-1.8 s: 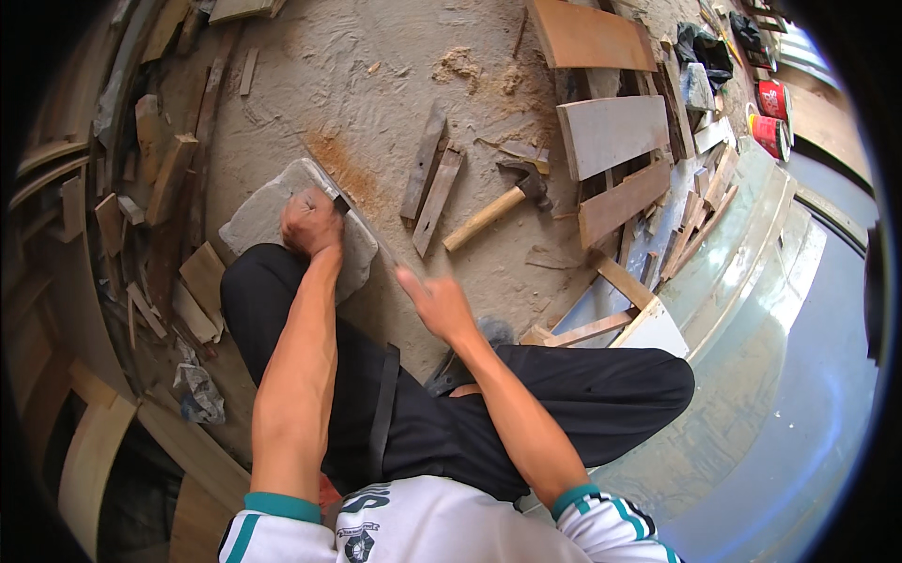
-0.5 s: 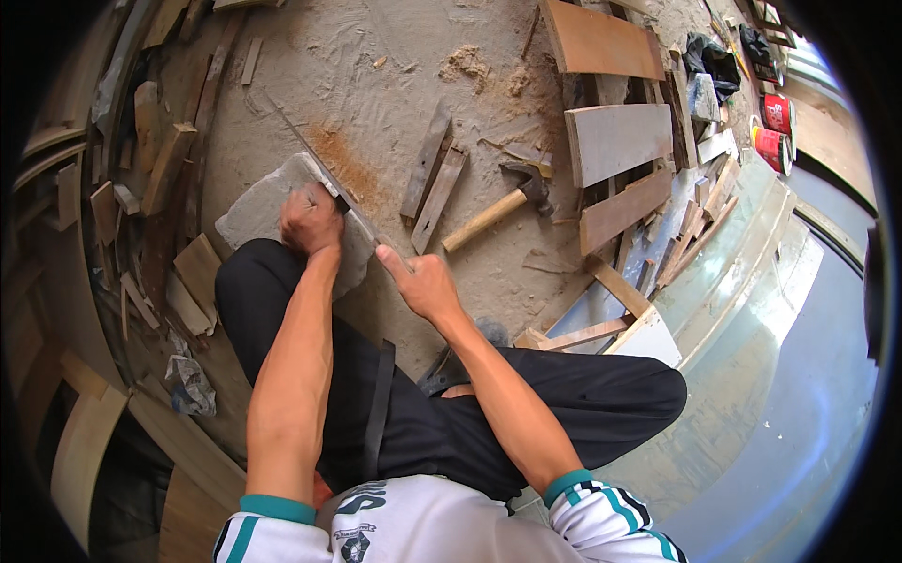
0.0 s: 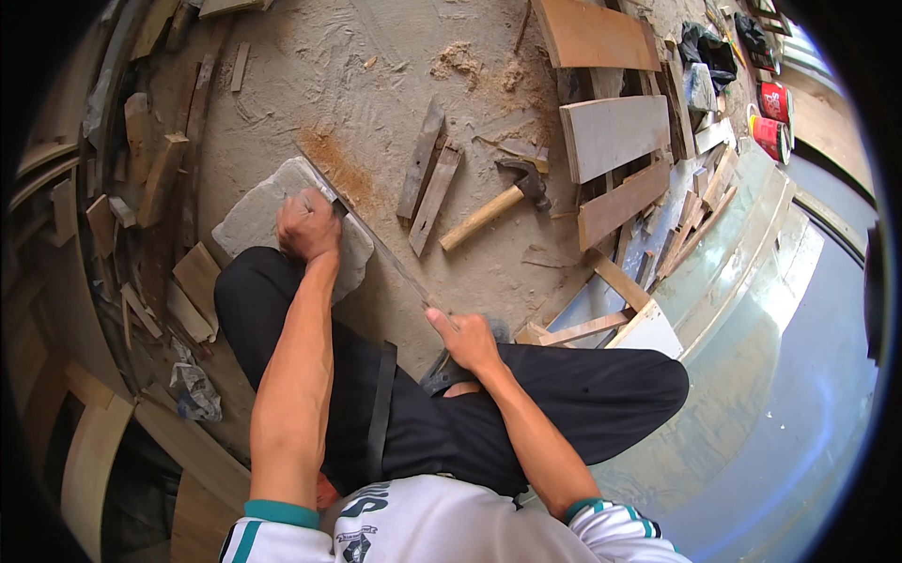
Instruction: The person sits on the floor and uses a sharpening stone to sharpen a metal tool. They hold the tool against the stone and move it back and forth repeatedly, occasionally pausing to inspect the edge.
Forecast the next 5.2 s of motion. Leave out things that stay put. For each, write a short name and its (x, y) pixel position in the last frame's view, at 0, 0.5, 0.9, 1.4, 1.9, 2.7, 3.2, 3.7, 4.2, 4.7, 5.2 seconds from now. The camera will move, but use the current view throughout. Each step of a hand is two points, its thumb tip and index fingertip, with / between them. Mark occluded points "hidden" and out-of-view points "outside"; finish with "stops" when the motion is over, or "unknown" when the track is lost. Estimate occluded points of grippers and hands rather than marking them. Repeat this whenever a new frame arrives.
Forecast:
hand saw with long metal blade: (378, 242) (333, 188) (357, 210) (370, 217) (375, 230) (372, 234) (379, 242) (369, 238) (358, 213) (356, 221) (380, 250)
right hand: (422, 300)/(433, 322) (391, 257)/(413, 289) (400, 260)/(413, 290) (410, 283)/(425, 307) (416, 284)/(427, 297) (409, 295)/(425, 305) (414, 308)/(440, 341) (409, 301)/(437, 336) (402, 283)/(429, 316) (400, 280)/(415, 306) (421, 310)/(436, 331)

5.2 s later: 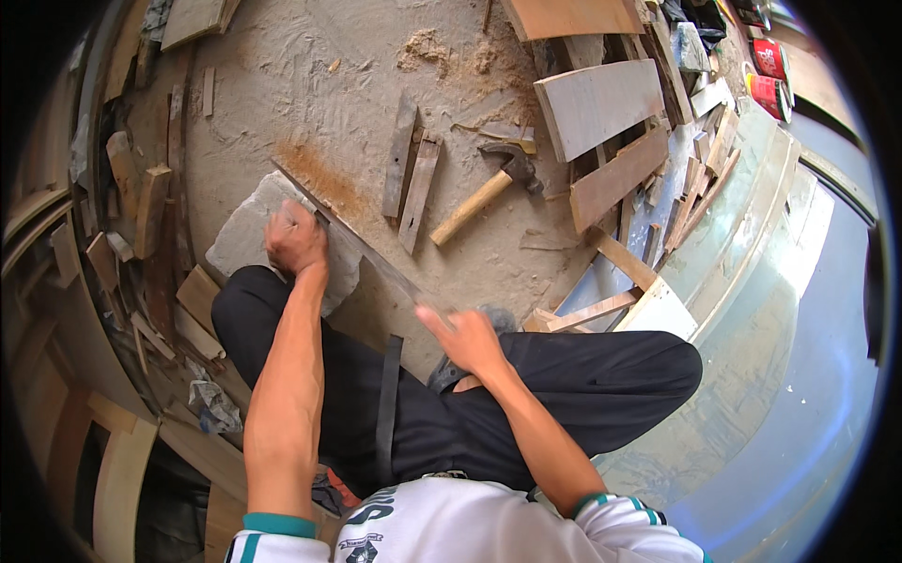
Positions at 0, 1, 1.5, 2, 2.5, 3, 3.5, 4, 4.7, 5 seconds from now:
hand saw with long metal blade: (369, 253) (369, 261) (340, 222) (344, 227) (377, 261) (327, 200) (348, 229) (350, 232) (353, 234) (377, 257)
right hand: (415, 310)/(435, 328) (415, 321)/(430, 340) (385, 285)/(405, 293) (388, 283)/(417, 311) (432, 321)/(452, 350) (388, 273)/(406, 285) (393, 284)/(420, 310) (397, 288)/(414, 308) (396, 291)/(412, 303) (418, 308)/(428, 320)

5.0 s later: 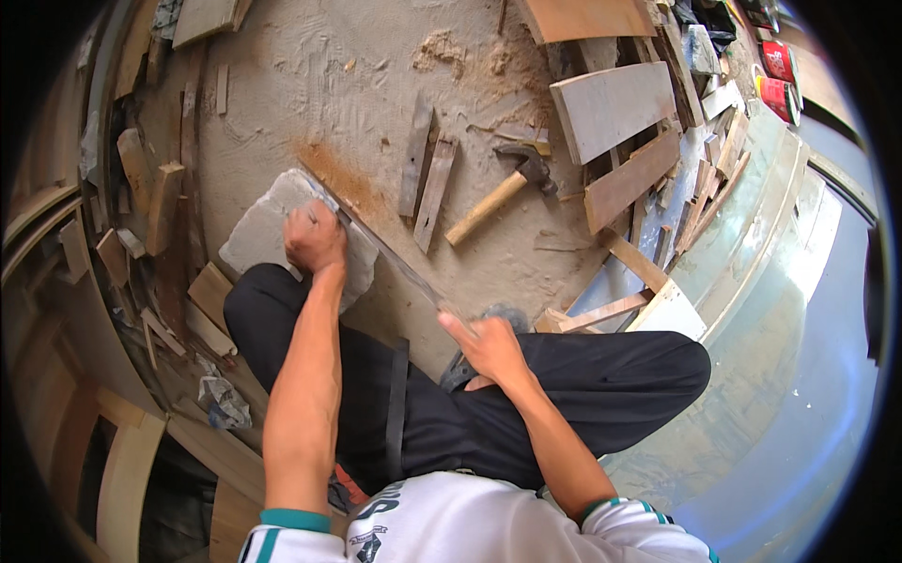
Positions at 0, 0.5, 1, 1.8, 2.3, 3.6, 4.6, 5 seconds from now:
hand saw with long metal blade: (393, 256) (338, 203) (369, 241) (401, 270) (363, 221) (402, 265) (368, 227) (389, 258)
right hand: (433, 307)/(443, 319) (384, 268)/(409, 286) (412, 299)/(438, 328) (437, 326)/(450, 337) (407, 282)/(443, 313) (437, 322)/(455, 340) (400, 280)/(425, 313) (424, 311)/(450, 339)

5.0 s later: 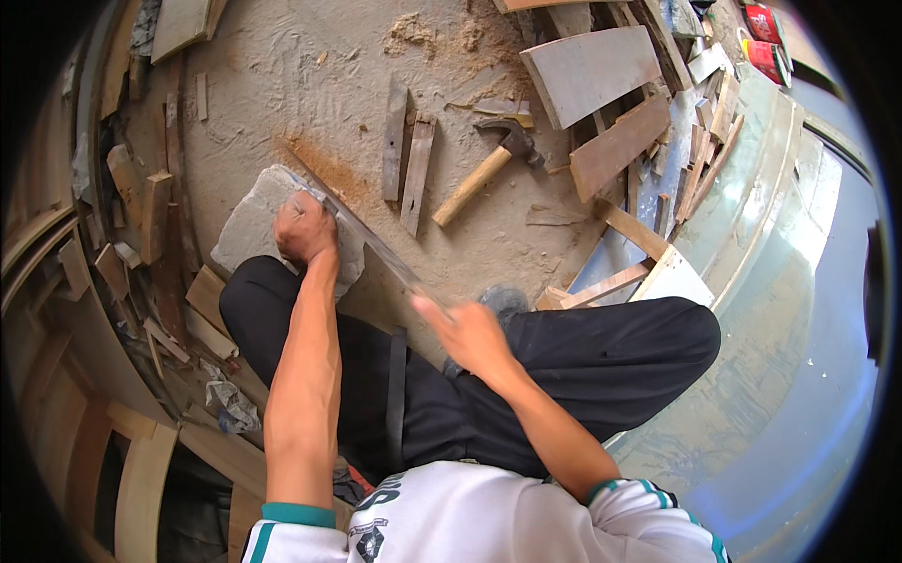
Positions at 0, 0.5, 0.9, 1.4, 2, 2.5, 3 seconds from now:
hand saw with long metal blade: (375, 243) (377, 232) (348, 206) (334, 197) (337, 199) (343, 204) (376, 228)
right hand: (413, 294)/(444, 323) (424, 276)/(446, 296) (404, 254)/(439, 276) (396, 251)/(426, 268) (390, 246)/(413, 269) (381, 239)/(408, 261) (411, 266)/(428, 282)

